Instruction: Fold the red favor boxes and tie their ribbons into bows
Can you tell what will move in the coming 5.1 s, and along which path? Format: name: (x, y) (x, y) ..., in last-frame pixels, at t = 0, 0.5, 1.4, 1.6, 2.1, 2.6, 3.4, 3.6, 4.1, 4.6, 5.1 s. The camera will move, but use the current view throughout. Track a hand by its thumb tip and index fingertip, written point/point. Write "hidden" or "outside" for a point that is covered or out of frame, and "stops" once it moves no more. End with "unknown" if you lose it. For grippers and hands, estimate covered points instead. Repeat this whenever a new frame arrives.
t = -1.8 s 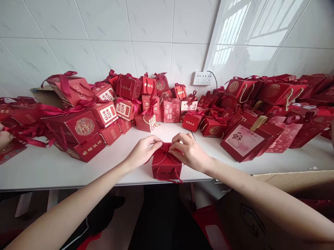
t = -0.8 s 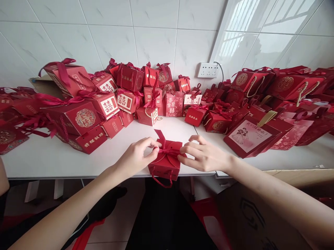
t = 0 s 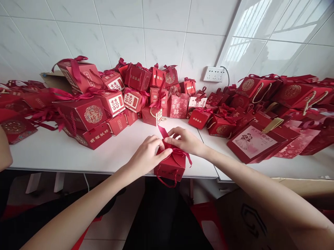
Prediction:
left hand: (168, 150)/(161, 154) (170, 151)/(169, 152) (172, 152)/(166, 152) (169, 152)/(162, 157) (166, 153)/(159, 159) (165, 154)/(158, 159) (171, 154)/(174, 155) stops
right hand: (165, 137)/(168, 139) (184, 157)/(191, 165) (180, 142)/(195, 155) (177, 149)/(192, 160) (182, 151)/(193, 158) (187, 152)/(196, 157) (170, 145)/(170, 148) (170, 144)/(170, 147) (174, 134)/(175, 138) (187, 146)/(190, 146) (179, 139)/(181, 140)

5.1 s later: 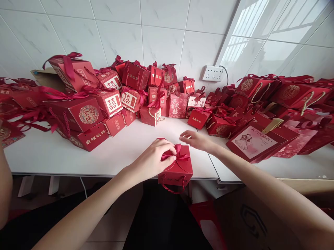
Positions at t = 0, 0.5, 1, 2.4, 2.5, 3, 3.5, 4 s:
left hand: (174, 156)/(175, 157) (177, 152)/(176, 155) (177, 153)/(179, 152) (176, 152)/(178, 154) (176, 153)/(178, 154) (168, 153)/(159, 158) (166, 154)/(156, 162) (165, 155)/(155, 163)
right hand: (179, 140)/(181, 141) (187, 160)/(187, 158) (184, 157)/(189, 163) (181, 161)/(192, 166) (180, 156)/(192, 164) (182, 157)/(191, 166) (187, 156)/(197, 162) (189, 157)/(198, 161)

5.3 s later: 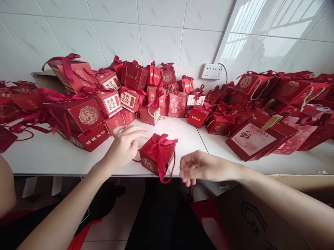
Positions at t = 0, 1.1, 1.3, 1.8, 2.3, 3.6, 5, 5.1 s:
red favor box with red cord handles and ribbon: (157, 156) (161, 158) (160, 158) (161, 158) (159, 157) (162, 156) (166, 160) (166, 161)
left hand: (136, 139)/(151, 142) (160, 141)/(161, 144) (161, 147)/(158, 148) (163, 146)/(158, 149) (159, 145)/(156, 147) (162, 146)/(162, 147) (156, 145)/(147, 155) (156, 143)/(148, 153)
right hand: (179, 171)/(184, 174) (169, 167)/(174, 171) (170, 165)/(176, 170) (171, 163)/(182, 166) (168, 166)/(175, 171) (152, 172)/(149, 168) (174, 142)/(187, 157) (174, 144)/(186, 156)

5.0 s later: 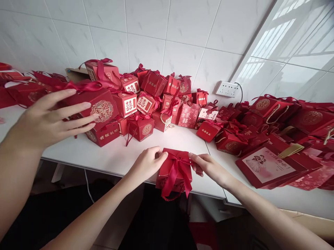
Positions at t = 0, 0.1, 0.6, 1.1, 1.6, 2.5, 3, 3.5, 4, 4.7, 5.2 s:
red favor box with red cord handles and ribbon: (174, 170) (174, 171) (174, 169) (176, 169) (177, 169) (179, 170) (182, 165) (190, 161) (194, 163) (194, 164) (196, 168)
left hand: (167, 153)/(157, 161) (167, 150)/(158, 160) (166, 151)/(159, 160) (165, 153)/(158, 161) (170, 153)/(159, 160) (169, 145)/(163, 149) (171, 155)/(167, 159) (193, 187)/(196, 197) (195, 187)/(197, 199) (194, 188)/(199, 201) (186, 180)/(188, 190)
right hand: (187, 153)/(197, 171) (186, 155)/(196, 170) (186, 158)/(192, 165) (188, 158)/(191, 165) (188, 158)/(192, 169) (194, 183)/(191, 145) (189, 182)/(198, 143) (191, 190)/(217, 142) (193, 195)/(222, 141) (195, 194)/(222, 143) (202, 196)/(227, 147)

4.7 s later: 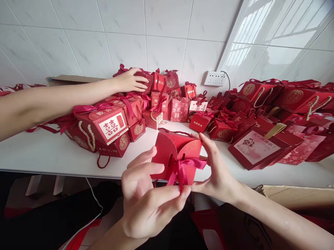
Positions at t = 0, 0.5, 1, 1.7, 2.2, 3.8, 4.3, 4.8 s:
red favor box with red cord handles and ribbon: (176, 157) (181, 160) (279, 159) outside (316, 231) hidden hidden hidden
red favor box with white double-happiness label, gold rope handles and ribbon: (103, 126) (103, 126) (103, 126) (103, 126) (103, 126) (103, 126) (96, 118) (162, 103)
left hand: (176, 179)/(179, 190) (170, 173)/(170, 182) (206, 181)/(211, 167) (204, 174)/(213, 164) (203, 175)/(209, 162) (78, 125)/(88, 112) (33, 139)/(50, 121) unknown
right hand: (184, 185)/(200, 133) (190, 186)/(206, 136) outside/(280, 163) outside (312, 239)/outside (121, 133)/(129, 122) (103, 131)/(114, 112) (175, 108)/(180, 96)

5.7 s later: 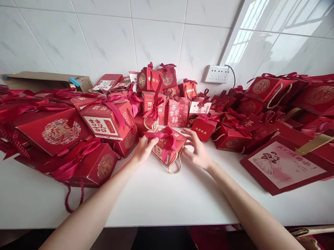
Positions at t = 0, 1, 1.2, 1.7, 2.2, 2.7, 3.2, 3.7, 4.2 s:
red favor box with white double-happiness label, gold rope handles and ribbon: (168, 147) (171, 152) (170, 151) (172, 161) (176, 171) (172, 158) (172, 159) (174, 161) (172, 157)
left hand: (158, 137)/(161, 137) (164, 144)/(159, 141) (155, 136)/(150, 141) (144, 64)/(148, 78) (173, 72)/(180, 78) (169, 137)/(165, 138) (163, 139)/(170, 139) (173, 147)/(171, 149) (170, 142)/(170, 146)
right hand: (182, 151)/(181, 132) (185, 146)/(184, 139) (195, 142)/(192, 134) (222, 97)/(214, 88) (204, 59)/(208, 90) (185, 133)/(188, 136) (181, 139)/(180, 143) (179, 145)/(174, 150) (178, 146)/(177, 146)

